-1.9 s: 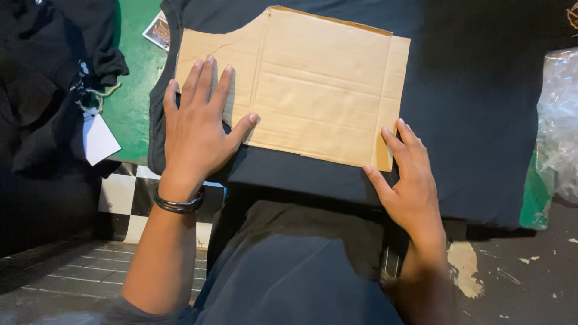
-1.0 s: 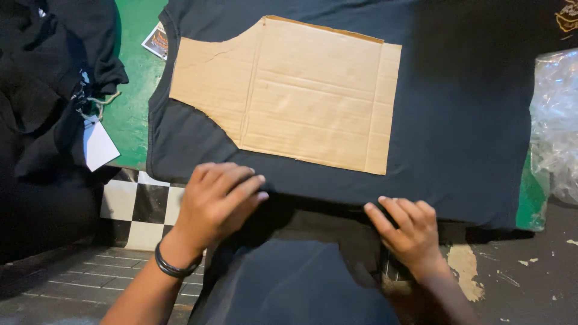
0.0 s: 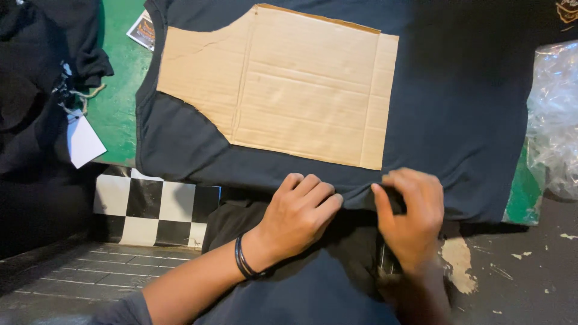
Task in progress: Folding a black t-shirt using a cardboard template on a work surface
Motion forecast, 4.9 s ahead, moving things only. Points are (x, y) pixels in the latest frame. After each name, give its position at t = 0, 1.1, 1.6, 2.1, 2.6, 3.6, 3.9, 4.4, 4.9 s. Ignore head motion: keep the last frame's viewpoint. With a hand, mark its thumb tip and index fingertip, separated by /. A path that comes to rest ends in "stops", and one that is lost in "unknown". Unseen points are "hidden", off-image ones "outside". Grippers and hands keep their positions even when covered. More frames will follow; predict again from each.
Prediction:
black t-shirt: (343, 97) (341, 105) (343, 106) (338, 108) (342, 109) (345, 100) stops
left hand: (339, 200)/(336, 202) (294, 204)/(290, 207) (275, 219)/(277, 215) (245, 219)/(241, 228) (223, 252)/(221, 245) (212, 270)/(201, 253) (256, 152)/(251, 126) (260, 132)/(244, 94) (265, 135)/(244, 97)
right hand: (373, 183)/(383, 179) (367, 235)/(371, 233) (368, 230)/(372, 238) (369, 236)/(366, 231) (375, 241)/(372, 232) (382, 253)/(384, 242) (369, 169)/(373, 158) (367, 151)/(378, 123) (374, 155)/(385, 127)

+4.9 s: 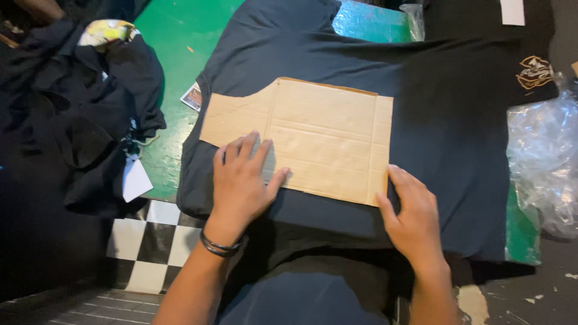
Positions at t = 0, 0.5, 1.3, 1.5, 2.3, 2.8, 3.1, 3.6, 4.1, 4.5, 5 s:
left hand: (285, 174)/(269, 143) (292, 176)/(308, 147) (312, 178)/(311, 146) (313, 178)/(309, 146) (313, 182)/(303, 153) stops
right hand: (379, 193)/(387, 169) (471, 231)/(503, 207) (408, 206)/(430, 180) (368, 207)/(387, 169) (346, 204)/(357, 162) (349, 200)/(357, 163) stops

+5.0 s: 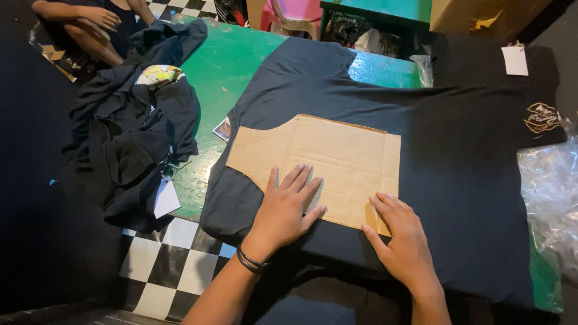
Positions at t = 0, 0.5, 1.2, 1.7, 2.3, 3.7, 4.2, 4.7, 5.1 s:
left hand: (324, 208)/(321, 180) (324, 208)/(321, 180) (323, 210)/(320, 182) (323, 207)/(321, 181) (324, 209)/(323, 179) (326, 210)/(324, 178) (325, 206)/(325, 178) (325, 206)/(326, 178) (370, 235)/(387, 216)
right hand: (366, 228)/(371, 198) (366, 226)/(372, 197) (366, 228)/(371, 199) (367, 225)/(372, 197) (365, 224)/(373, 194) (365, 223)/(371, 194) (405, 241)/(403, 221) (408, 247)/(409, 227) (523, 287)/(546, 280)

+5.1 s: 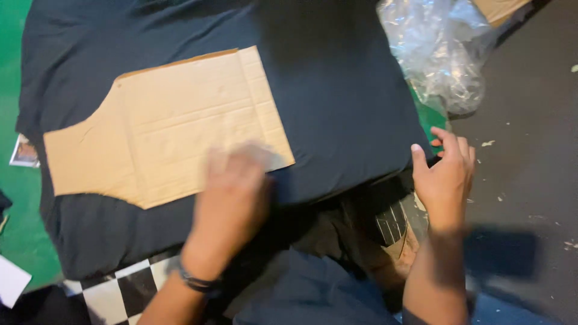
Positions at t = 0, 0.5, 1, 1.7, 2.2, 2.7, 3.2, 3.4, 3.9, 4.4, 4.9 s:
black t-shirt: (226, 117) (235, 117) (232, 115) (233, 119) (236, 126) (227, 134) (221, 135) (219, 135) (218, 141) (227, 141) (239, 144)
left hand: (263, 185)/(269, 157) (353, 194)/(362, 168) (356, 190)/(366, 165) (259, 237)/(254, 233) (204, 255)/(193, 256) (182, 281)/(164, 292) (167, 260)/(150, 251) (183, 292)/(150, 251) (140, 312)/(140, 289) (137, 320)/(153, 307) outside/(156, 324)
right hand: (417, 149)/(432, 132) (421, 154)/(431, 144) (433, 161)/(441, 157) (312, 204)/(313, 200) (258, 218)/(257, 200) (257, 216)/(255, 202) (253, 221)/(244, 222) (252, 213)/(242, 214) (277, 225)/(246, 221) (360, 203)/(340, 185) (385, 200)/(375, 198)

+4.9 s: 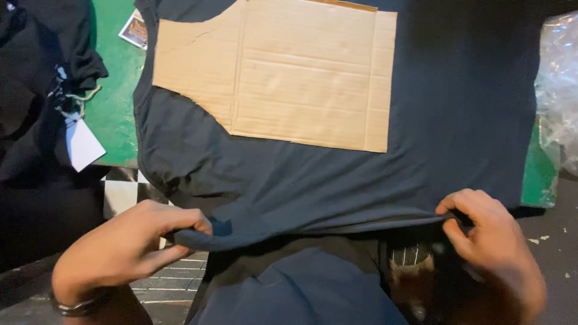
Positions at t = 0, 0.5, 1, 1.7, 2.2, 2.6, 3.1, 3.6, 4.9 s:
black t-shirt: (341, 104) (338, 106) (342, 99) (337, 58) (341, 54) (342, 51) (333, 57) (334, 49) (335, 47)
left hand: (190, 247)/(204, 242) (190, 263)/(198, 252) (156, 200)/(162, 199) (190, 26)/outside (155, 97)/(141, 77) (309, 140)/(315, 109) (351, 124)/(345, 101) (408, 81)/(405, 74) (418, 57)/(405, 63)
right hand: (452, 223)/(442, 216) (465, 224)/(454, 219) (474, 220)/(463, 214) (475, 106)/(486, 90) (534, 137)/(536, 137) (548, 134)/outside (556, 126)/(567, 124) (524, 102)/(534, 103) (525, 161)/(533, 171)

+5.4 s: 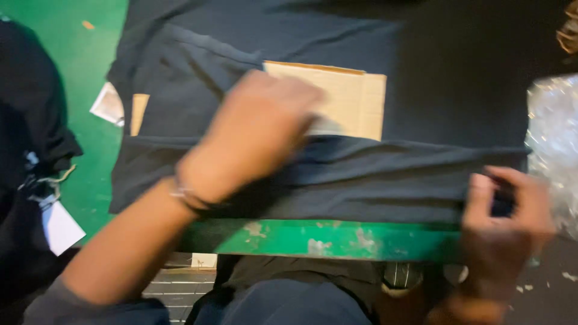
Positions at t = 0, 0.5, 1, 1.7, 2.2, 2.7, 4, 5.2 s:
black t-shirt: (321, 117) (324, 125) (303, 115) (245, 100) (246, 95) (248, 106) (310, 132) (319, 139)
left hand: (310, 122)/(316, 112) (181, 59)/(175, 49) (158, 47)/(146, 44) (134, 211)/(118, 190) (123, 196)/(114, 208) (122, 203)/(110, 205) (108, 198)/(89, 181) (232, 206)/(235, 197)
right hand: (484, 176)/(491, 172) (262, 83)/(280, 77) (283, 57)/(287, 58) (207, 29)/(209, 20) (209, 20)/(216, 13) (198, 21)/(198, 10) (432, 224)/(443, 211) (422, 213)/(431, 201)

